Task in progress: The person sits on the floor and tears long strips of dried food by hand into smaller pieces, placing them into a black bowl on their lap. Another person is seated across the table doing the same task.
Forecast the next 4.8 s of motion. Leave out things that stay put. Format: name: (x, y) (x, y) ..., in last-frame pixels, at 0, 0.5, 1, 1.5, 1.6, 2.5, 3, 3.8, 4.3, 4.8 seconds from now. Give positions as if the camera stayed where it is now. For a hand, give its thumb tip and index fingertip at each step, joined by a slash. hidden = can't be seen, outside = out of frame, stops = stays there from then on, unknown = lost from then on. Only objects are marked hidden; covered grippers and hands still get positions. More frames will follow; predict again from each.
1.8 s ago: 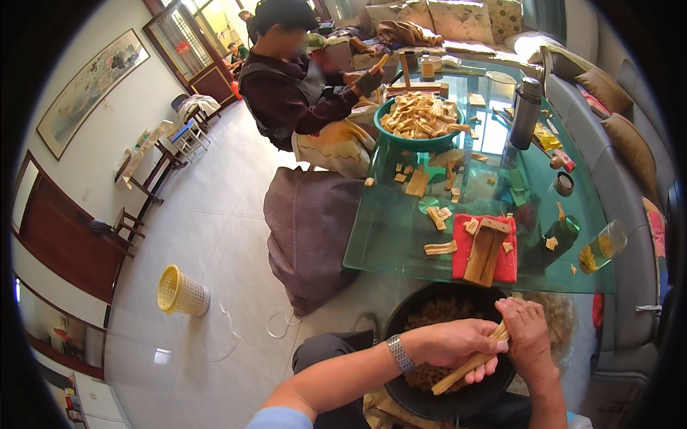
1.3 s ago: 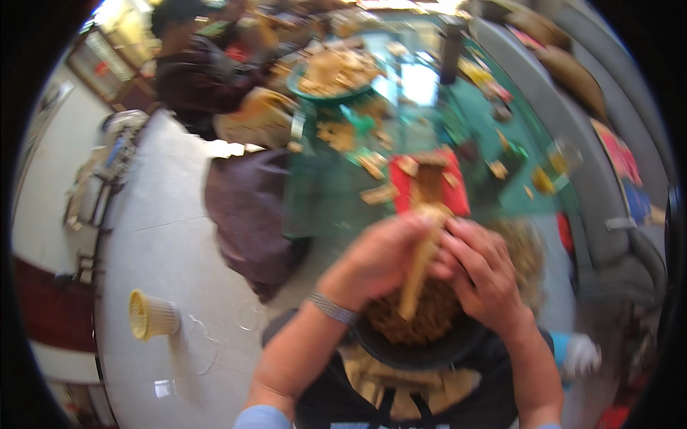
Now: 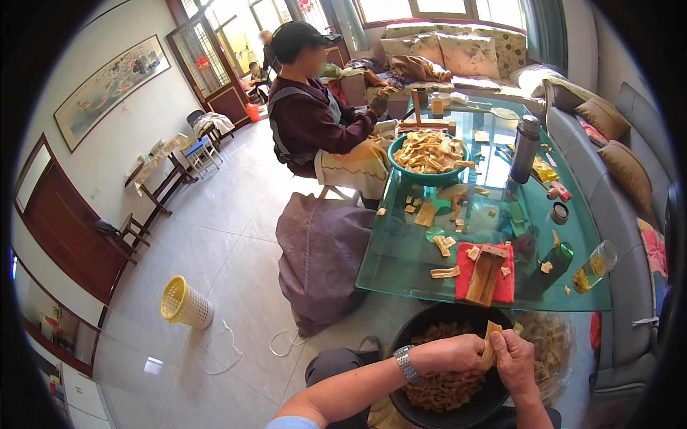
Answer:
long pale yellow dried tofu strip: (491, 344) (488, 356) (494, 332) (499, 334) (497, 332) (495, 327) (495, 327) (490, 332) (477, 323) (472, 322)
left hand: (488, 363)/(477, 372) (485, 351)/(496, 337) (492, 336)/(496, 330) (497, 328)/(495, 324) (491, 322)/(484, 323) (488, 339)/(483, 325) (489, 335)/(489, 323) (487, 338)/(485, 325) (467, 311)/(468, 316) (467, 308)/(468, 305)
right hand: (495, 334)/(496, 346) (499, 339)/(489, 350) (494, 334)/(493, 336) (510, 335)/(499, 336) (502, 336)/(492, 335) (505, 330)/(490, 330) (504, 331)/(485, 330) (491, 342)/(475, 337) (481, 337)/(477, 327) (482, 340)/(483, 328)

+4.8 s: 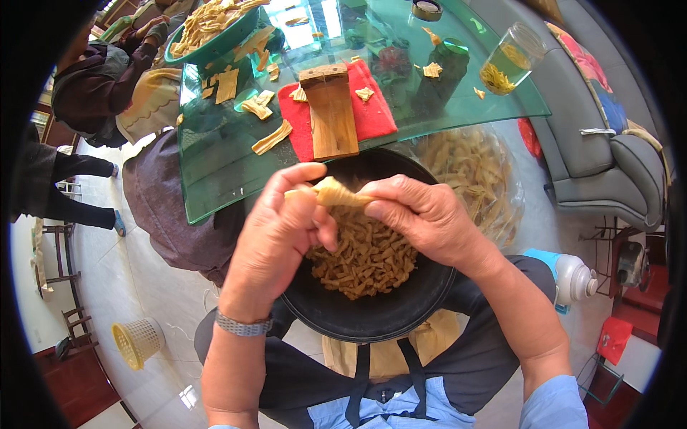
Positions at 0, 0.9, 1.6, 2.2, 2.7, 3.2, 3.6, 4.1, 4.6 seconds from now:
long pale yellow dried tofu strip: (336, 194) (349, 203) (342, 209) (393, 281) (454, 231) (454, 233) (358, 229) (361, 207) (366, 192)
left hand: (305, 183)/(320, 170) (339, 184)/(355, 189) (317, 186)/(338, 193) (329, 188)/(337, 202) (318, 187)/(326, 192) (339, 209)/(338, 217) (301, 182)/(307, 185) (328, 186)/(347, 168) (360, 202)/(355, 185)
right hand: (370, 213)/(363, 193) (362, 221)/(364, 219) (360, 212)/(361, 211) (351, 260)/(363, 244) (383, 279)/(382, 252) (416, 274)/(416, 271) (382, 234)/(380, 242) (387, 217)/(370, 221) (374, 193)/(383, 188)

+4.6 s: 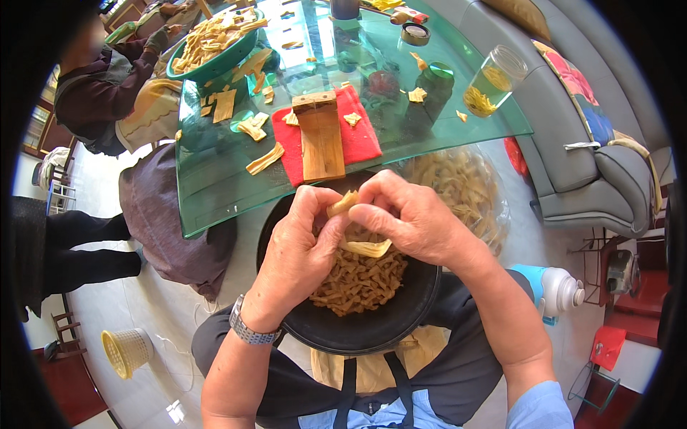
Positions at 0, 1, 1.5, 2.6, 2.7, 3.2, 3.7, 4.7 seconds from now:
long pale yellow dried tofu strip: (349, 212) (388, 311) (384, 293) (342, 204) (330, 207) (324, 167) (326, 154) (302, 229)
left hand: (344, 221)/(339, 206) (389, 328)/(382, 334) (385, 304)/(371, 320) (353, 195)/(349, 199) (338, 191)/(337, 198) (297, 166)/(299, 163) (307, 153)/(307, 155) (315, 156)/(357, 152)
right hand: (356, 213)/(365, 208) (394, 315)/(417, 315) (395, 285)/(418, 296) (364, 230)/(376, 231) (358, 239)/(370, 234) (360, 171)/(353, 155) (350, 155)/(350, 148) (332, 231)/(320, 205)

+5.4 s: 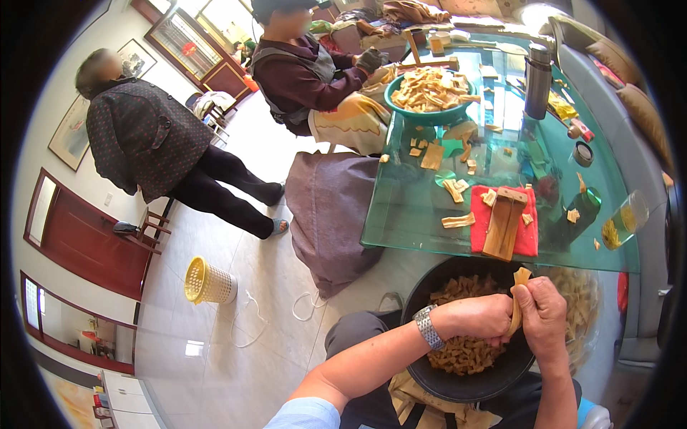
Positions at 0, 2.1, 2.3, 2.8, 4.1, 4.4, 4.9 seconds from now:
long pale yellow dried tofu strip: (517, 300) (497, 276) (496, 279) (530, 329) (506, 227) (505, 250) (493, 273)
left hand: (508, 331)/(505, 338) (497, 253)/(495, 266) (486, 253)/(485, 264) (471, 319)/(474, 309) (489, 229)/(491, 220) (481, 232)/(479, 234) (490, 257)/(502, 260)
right hand: (518, 290)/(522, 294) (509, 292)/(500, 295) (510, 292)/(503, 295) (480, 317)/(482, 309) (522, 239)/(523, 236) (517, 256)/(521, 257) (508, 278)/(508, 259)

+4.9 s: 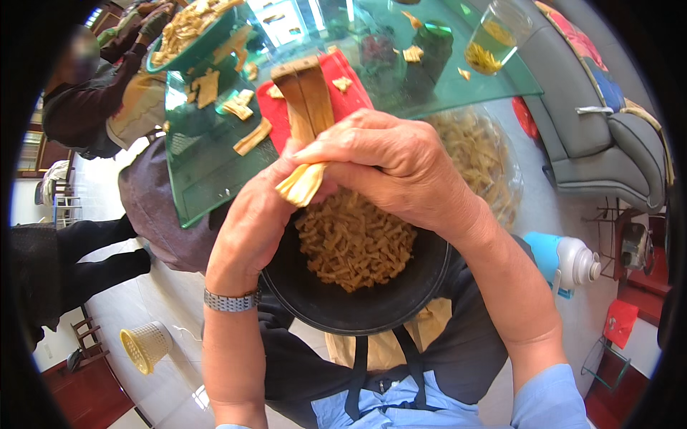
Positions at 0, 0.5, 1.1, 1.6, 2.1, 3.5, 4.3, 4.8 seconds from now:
long pale yellow dried tofu strip: (304, 182) (286, 259) (344, 196) (345, 194) (344, 188) (334, 180) (371, 278) (352, 315)
left hand: (288, 164)/(322, 154) (296, 158)/(337, 123) (358, 213)/(364, 224) (323, 201)/(333, 185) (325, 199)/(337, 190) (301, 179)/(298, 174) (378, 287)/(367, 301) (356, 328)/(333, 345)
right hand: (326, 178)/(304, 155) (311, 236)/(297, 223) (335, 176)/(335, 171) (348, 176)/(345, 194) (328, 195)/(348, 203) (358, 185)/(359, 181) (375, 285)/(385, 269) (364, 322)/(372, 302)

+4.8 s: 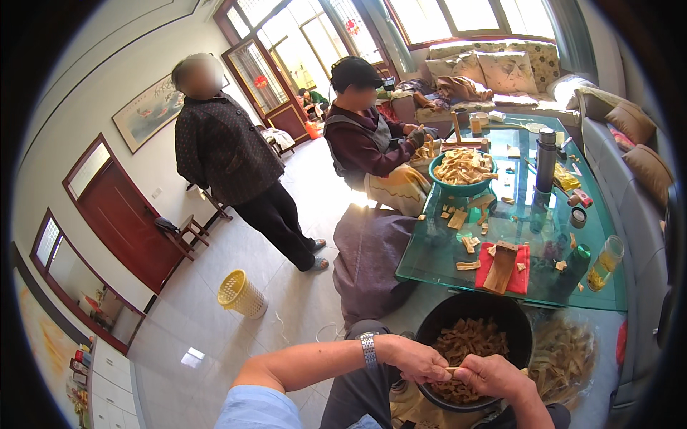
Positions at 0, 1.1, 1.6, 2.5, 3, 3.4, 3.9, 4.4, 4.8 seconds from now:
long pale yellow dried tofu strip: (453, 371) (514, 300) (514, 303) (488, 317) (492, 304) (498, 314) (479, 354) (477, 353) (470, 360)
left hand: (450, 378)/(428, 381) (488, 282)/(491, 282) (506, 323)/(512, 315) (492, 306)/(501, 310) (488, 306)/(489, 300) (488, 329)/(498, 313) (477, 366)/(483, 351) (457, 360)/(444, 361) (474, 357)/(473, 350)
right hand: (457, 376)/(465, 374) (538, 314)/(526, 329) (513, 317)/(511, 300) (495, 314)/(489, 311) (494, 315)/(497, 309) (496, 316)/(499, 321) (481, 353)/(484, 357) (498, 352)/(494, 351) (476, 347)/(479, 350)

